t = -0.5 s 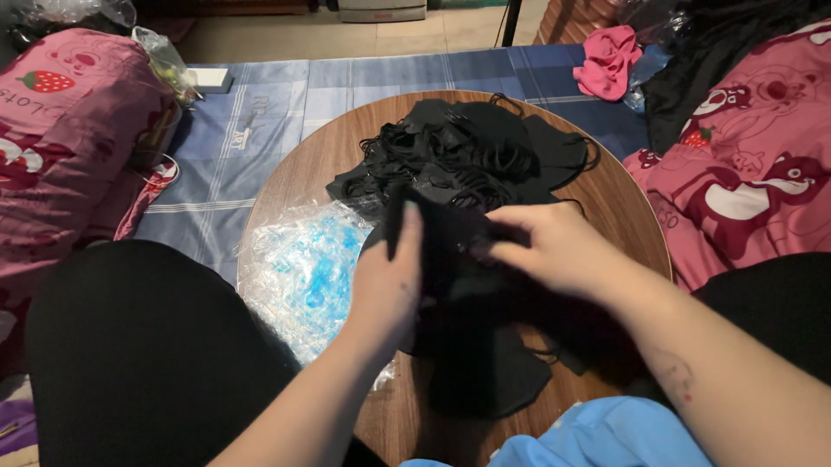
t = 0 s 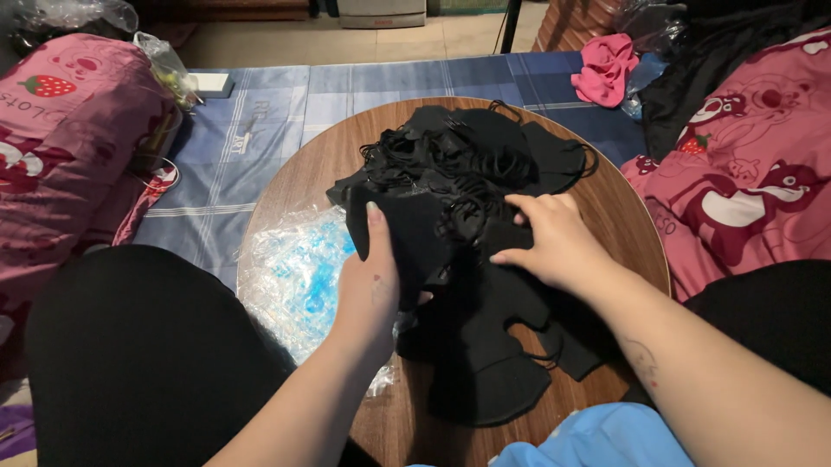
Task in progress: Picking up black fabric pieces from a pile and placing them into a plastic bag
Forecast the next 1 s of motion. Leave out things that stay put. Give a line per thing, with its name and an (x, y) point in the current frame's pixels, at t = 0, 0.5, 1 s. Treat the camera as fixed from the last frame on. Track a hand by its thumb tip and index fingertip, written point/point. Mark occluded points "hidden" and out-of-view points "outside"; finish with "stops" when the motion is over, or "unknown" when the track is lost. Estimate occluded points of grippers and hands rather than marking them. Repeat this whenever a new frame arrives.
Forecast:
single black fabric mask: (512, 280) (521, 262) (482, 241)
left hand: (372, 195)/(405, 248) (381, 193)/(410, 249) (423, 200)/(453, 262)
right hand: (499, 261)/(509, 202) (525, 203)/(534, 190) (512, 182)/(513, 172)

